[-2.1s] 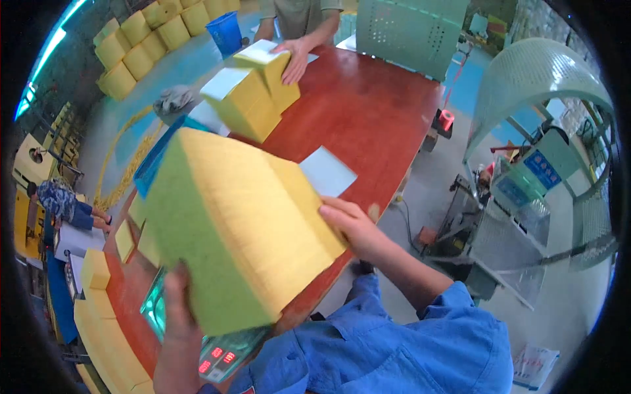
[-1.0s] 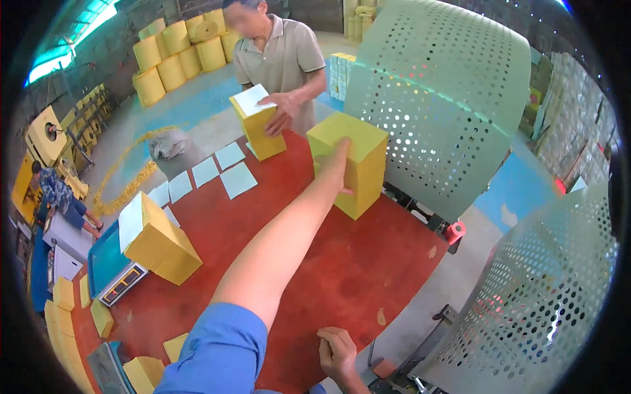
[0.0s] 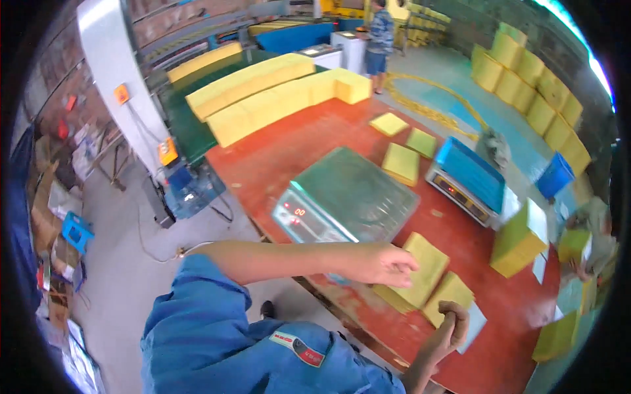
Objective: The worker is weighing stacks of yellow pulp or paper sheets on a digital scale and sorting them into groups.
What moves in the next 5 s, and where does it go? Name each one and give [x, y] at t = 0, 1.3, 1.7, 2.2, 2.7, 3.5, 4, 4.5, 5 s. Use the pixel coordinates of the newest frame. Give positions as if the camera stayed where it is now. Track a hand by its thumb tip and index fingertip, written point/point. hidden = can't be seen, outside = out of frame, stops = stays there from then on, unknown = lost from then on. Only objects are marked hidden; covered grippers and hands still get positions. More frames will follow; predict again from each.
yellow paper stack: [353, 87] [354, 92] [360, 97] [343, 120] [268, 168] [328, 166] [361, 183] stops
yellow paper stack: [232, 124] [232, 124] [232, 124] [232, 124] [232, 124] [232, 124] [232, 124] [241, 133] [246, 177]
left hand: [408, 287]/[417, 271] [355, 85]/[354, 87] [369, 86]/[368, 87] [358, 113]/[359, 112] [281, 166]/[291, 154] [320, 160]/[338, 165] [300, 175]/[314, 188] [232, 115]/[230, 119] [245, 169]/[263, 169]
right hand: [451, 316]/[447, 309] [274, 193]/[276, 187] [283, 211]/[286, 206] [280, 191]/[281, 186] [239, 222]/[239, 219] [326, 187]/[341, 173] [371, 191]/[378, 178] [238, 142]/[237, 132] [237, 150]/[248, 135]

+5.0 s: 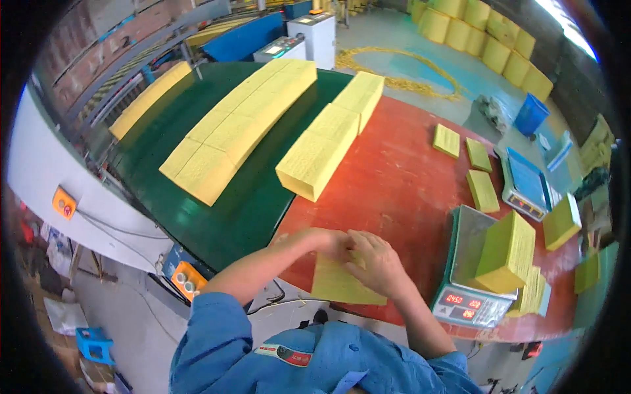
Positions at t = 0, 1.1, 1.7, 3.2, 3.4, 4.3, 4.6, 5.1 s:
yellow paper stack: [347, 276] [353, 307] [525, 236] [525, 232] [525, 230] [525, 224] stops
left hand: [347, 269]/[358, 254] [331, 321]/[335, 306] [503, 237]/[503, 224] [533, 212]/[516, 209] [509, 214]/[505, 209] [464, 264]/[463, 249] [448, 283]/[455, 276] [433, 293]/[440, 289]
right hand: [350, 264]/[354, 234] [373, 324]/[384, 301] [544, 272]/[545, 250] [535, 250]/[529, 239] [534, 252]/[527, 238] [524, 303]/[514, 287] [506, 328]/[497, 316] [489, 347]/[482, 336]

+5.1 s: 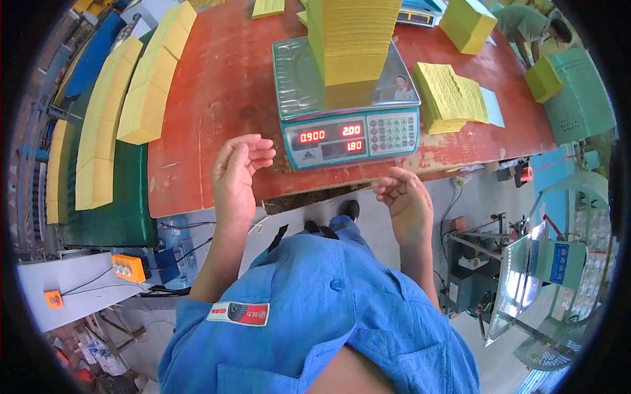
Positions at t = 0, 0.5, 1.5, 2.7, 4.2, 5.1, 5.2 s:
yellow paper stack: [350, 62] [350, 62] [375, 124] [520, 115] [535, 83] stops
yellow paper stack: [353, 20] [353, 20] [380, 46] [527, 85] [547, 76] stops
left hand: [241, 145]/[257, 136] [260, 76]/[275, 74] [333, 56]/[346, 51] [519, 79]/[508, 81] [558, 103]/[550, 93] [178, 158]/[186, 159] [149, 169]/[154, 170]
right hand: [412, 180]/[392, 169] [412, 138]/[397, 130] [412, 102]/[403, 88] [515, 123]/[506, 113] [532, 119]/[531, 116] [297, 198]/[287, 200] [269, 205]/[261, 206]

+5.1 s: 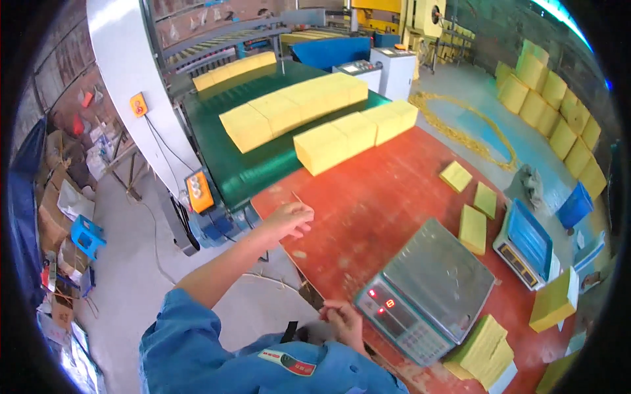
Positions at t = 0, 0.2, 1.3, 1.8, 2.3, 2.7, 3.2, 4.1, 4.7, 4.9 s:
yellow paper stack: [320, 150] [320, 150] [329, 215] [323, 271] [362, 257] [466, 265] [448, 269] stops
yellow paper stack: [355, 133] [355, 133] [355, 133] [355, 133] [355, 133] [355, 133] [355, 133] [356, 218] [319, 252] [311, 253]
left hand: [311, 212]/[312, 215] [288, 189]/[288, 191] [330, 209]/[337, 211] [321, 263]/[339, 237] [349, 254]/[359, 248] [457, 254]/[466, 262] [357, 178]/[363, 189] [355, 215]/[370, 218] [285, 239]/[295, 244] [285, 241]/[299, 250]
right hand: [332, 313]/[326, 307] [313, 295]/[309, 290] [288, 288]/[289, 282] [306, 296]/[304, 283] [359, 309]/[376, 293] [481, 283]/[487, 273] [455, 295]/[464, 280] [340, 223]/[355, 209] [329, 251]/[345, 255] [321, 253]/[337, 258]

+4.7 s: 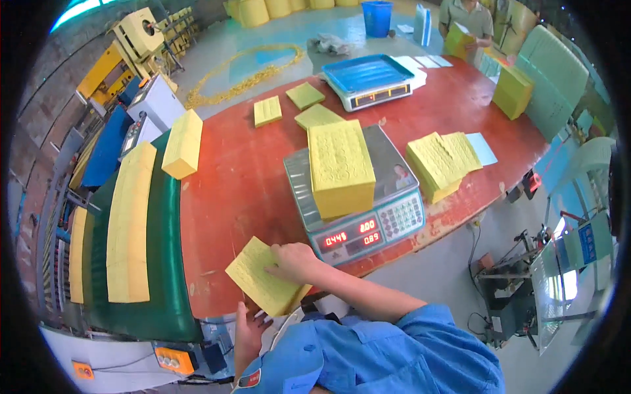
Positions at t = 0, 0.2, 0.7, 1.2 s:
yellow paper stack: [268, 276] [267, 284] [266, 295] [270, 214]
left hand: [243, 303]/[252, 295] [244, 305]/[258, 295] [250, 314]/[258, 300] [219, 239]/[242, 219]
right hand: [270, 269]/[280, 255] [269, 278]/[281, 264] [281, 299]/[288, 277] [329, 234]/[325, 204]

